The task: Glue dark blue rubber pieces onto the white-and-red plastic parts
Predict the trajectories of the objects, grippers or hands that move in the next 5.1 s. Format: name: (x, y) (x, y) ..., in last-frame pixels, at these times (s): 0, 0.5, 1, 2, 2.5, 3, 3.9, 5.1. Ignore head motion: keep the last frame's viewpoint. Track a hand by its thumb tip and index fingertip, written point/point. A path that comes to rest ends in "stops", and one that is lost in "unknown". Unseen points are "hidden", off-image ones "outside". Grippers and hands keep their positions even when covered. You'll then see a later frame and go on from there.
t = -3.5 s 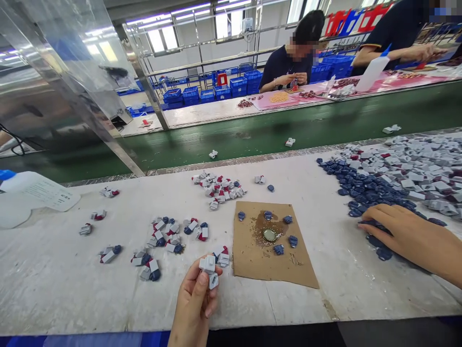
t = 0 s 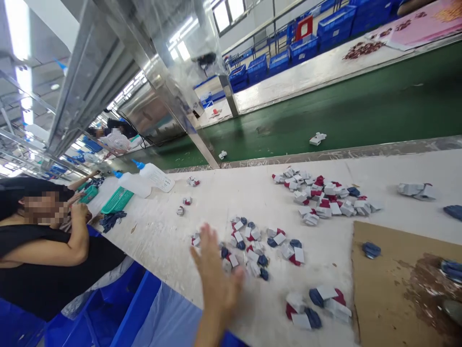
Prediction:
white plastic part: (222, 154) (222, 154) (179, 183) (355, 317) outside outside outside hidden
dark blue rubber piece: hidden hidden outside (452, 310) outside outside outside hidden

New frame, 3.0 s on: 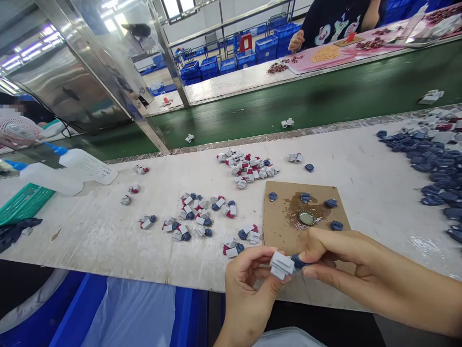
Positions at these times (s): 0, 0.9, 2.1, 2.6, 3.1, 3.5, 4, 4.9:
white plastic part: (190, 138) (190, 138) hidden (133, 161) (237, 219) (267, 221) (263, 231) (263, 236)
dark blue rubber piece: (298, 261) (299, 283) hidden hidden hidden hidden hidden hidden
dark blue rubber piece: hidden hidden hidden hidden hidden (454, 235) (402, 228) (298, 227)
left hand: (295, 269)/(279, 253) (280, 255)/(301, 255) (153, 140)/(149, 138) (137, 158)/(137, 158) (213, 212)/(223, 216) (235, 221)/(235, 207) (261, 235)/(247, 223) (281, 245)/(266, 235)
right hand: (299, 264)/(308, 270) (278, 206)/(257, 253) unknown

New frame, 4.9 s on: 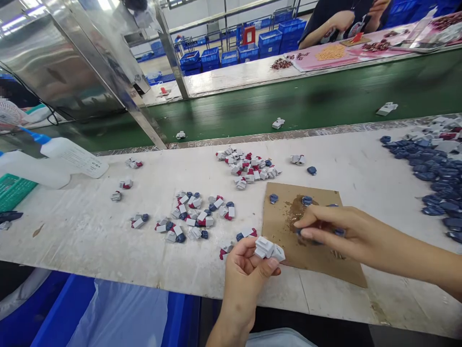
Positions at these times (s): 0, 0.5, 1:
white plastic part: (269, 250) (279, 264) (270, 277)
dark blue rubber piece: (301, 234) (296, 264) (287, 264)
left hand: (284, 256)/(267, 242) (301, 277)/(279, 256) (290, 275)/(278, 269)
right hand: (299, 229)/(302, 238) (290, 260)/(291, 271) (270, 194)/(246, 220)

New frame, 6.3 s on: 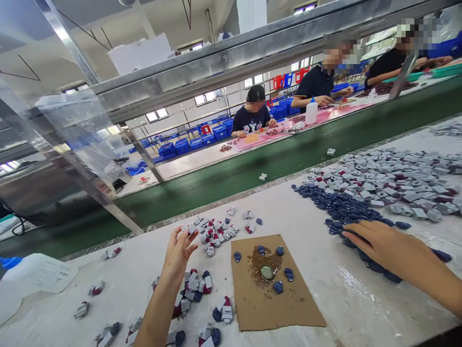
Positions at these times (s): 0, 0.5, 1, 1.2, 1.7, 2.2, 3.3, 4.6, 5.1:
white plastic part: (191, 229) (174, 269) (196, 331) (213, 328) (226, 325) (234, 336) (227, 319) hidden hidden
white plastic part: (263, 176) (263, 176) (263, 176) (263, 176) (263, 176) (263, 176) (263, 176) (263, 176) (184, 208)
dark blue rubber piece: hidden hidden (274, 259) (269, 266) (261, 273) (242, 318) (238, 323) hidden hidden
pile of assembled white, red and blue parts: (186, 292) (186, 292) (186, 292) (186, 292) (186, 292) (186, 292) (186, 292) (145, 311) (137, 314)
assembled white, red and blue part: hidden hidden (219, 311) (219, 311) (219, 311) (219, 311) hidden (203, 312) (186, 313)
left hand: (192, 230)/(184, 231) (170, 268)/(173, 268) (197, 331)/(194, 318) (221, 327)/(215, 322) (234, 320)/(226, 326) (243, 334)/(233, 337) (220, 314)/(242, 313) (182, 311)/(185, 292) (185, 204)/(182, 201)

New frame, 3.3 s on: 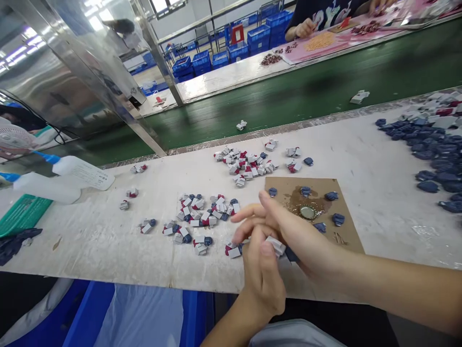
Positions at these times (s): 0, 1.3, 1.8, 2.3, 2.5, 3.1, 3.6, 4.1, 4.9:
white plastic part: (241, 125) (241, 125) (203, 124) (225, 125) (281, 174) (263, 217) (260, 222) (278, 235) (284, 245)
dark blue rubber piece: hidden hidden hidden hidden hidden (320, 204) (305, 213) (299, 226) (295, 236)
pile of assembled white, red and blue parts: (199, 217) (175, 218) (169, 217) stops
assembled white, red and blue part: hidden (227, 227) (216, 211) stops
left hand: (266, 241)/(283, 242) (206, 223)/(209, 210) (209, 128)/(205, 124) (206, 150)/(209, 148) (249, 199)/(241, 191) (267, 222)/(257, 210) (271, 227)/(258, 213) (297, 246)/(275, 227) (290, 255)/(281, 235)
right hand: (249, 186)/(232, 226) (239, 230)/(231, 231) unknown

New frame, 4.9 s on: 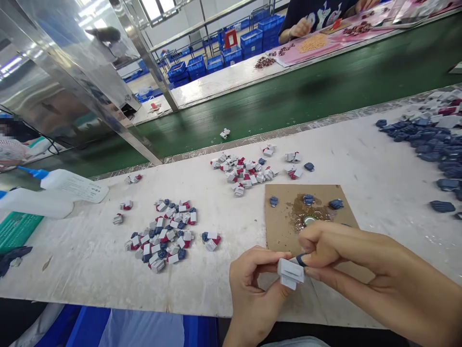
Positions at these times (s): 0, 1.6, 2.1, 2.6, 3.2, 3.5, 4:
white plastic part: (224, 133) (193, 136) (211, 157) (240, 188) (305, 258) (295, 260) (288, 261)
dark blue rubber piece: hidden hidden hidden (445, 204) (356, 216) (316, 221) (313, 223)
left hand: (297, 280)/(286, 260) (198, 139)/(192, 135) (200, 159)/(203, 162) unknown

